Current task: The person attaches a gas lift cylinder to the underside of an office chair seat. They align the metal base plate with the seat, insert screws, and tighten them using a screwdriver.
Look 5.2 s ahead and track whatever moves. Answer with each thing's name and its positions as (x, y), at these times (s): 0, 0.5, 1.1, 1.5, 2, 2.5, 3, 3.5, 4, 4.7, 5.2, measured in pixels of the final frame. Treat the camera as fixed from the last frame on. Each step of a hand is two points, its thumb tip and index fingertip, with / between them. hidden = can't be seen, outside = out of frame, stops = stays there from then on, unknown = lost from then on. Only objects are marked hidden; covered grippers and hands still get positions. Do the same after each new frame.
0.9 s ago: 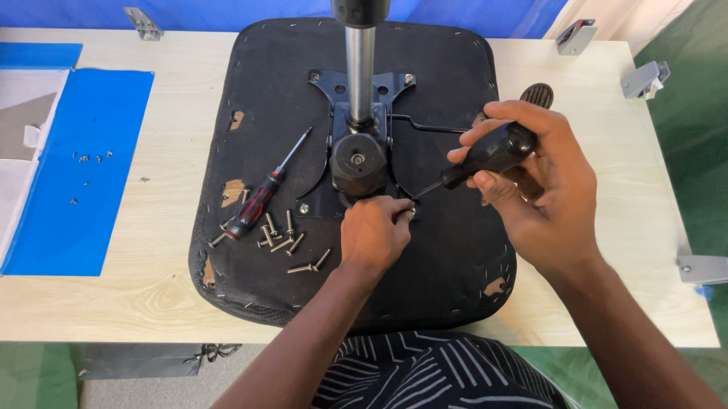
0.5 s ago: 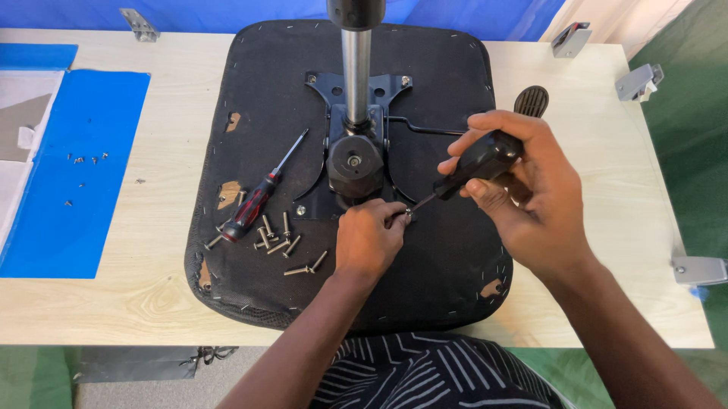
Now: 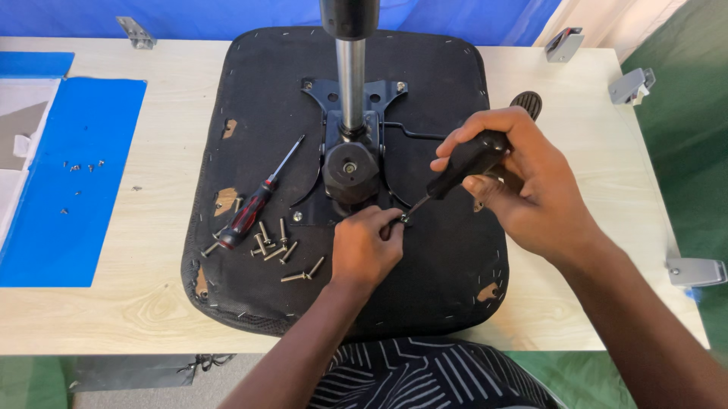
black-handled screwdriver: (460, 170) (465, 169) (465, 161) (460, 150) (469, 158) (472, 160) (472, 158) (458, 165) (457, 166) (472, 165) (464, 164)
right hand: (467, 180)/(464, 140) (461, 181)/(473, 136) (435, 154)/(481, 131) (460, 156)/(473, 98) (446, 161)/(483, 122) (465, 147)/(474, 132) (463, 159)/(474, 127) (441, 175)/(467, 139) (433, 161)/(493, 148) (442, 147)/(493, 133) (458, 159)/(458, 129)

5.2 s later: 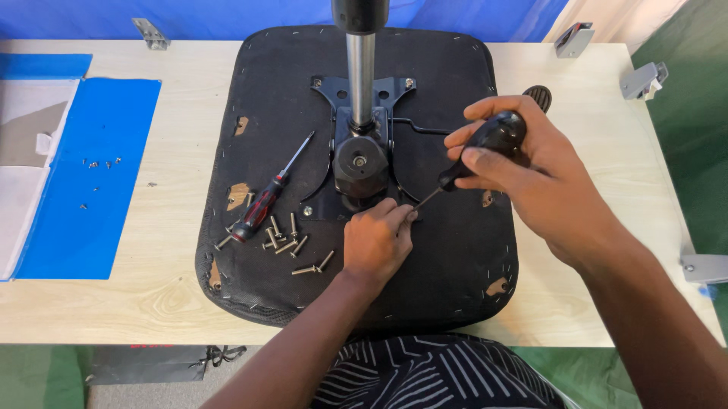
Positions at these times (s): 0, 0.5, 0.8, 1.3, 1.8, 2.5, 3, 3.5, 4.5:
black-handled screwdriver: (475, 156) (504, 173) (503, 175) (480, 201) (449, 220) (429, 225) (361, 234) (327, 226) (327, 226)
left hand: (411, 214)/(411, 214) (406, 217)/(409, 208) (416, 218)/(412, 212) (414, 220)/(409, 212) (413, 222)/(415, 210) (404, 238)/(407, 221) (220, 187)/(220, 162) (207, 197)/(215, 189) (229, 222)/(240, 211)
right hand: (469, 152)/(470, 122) (477, 158)/(539, 158) (483, 153)/(542, 169) (478, 196)/(506, 192) (447, 240)/(466, 223) (423, 244)/(444, 217) (359, 253)/(389, 223) (310, 263)/(309, 242) (239, 239)/(243, 205)

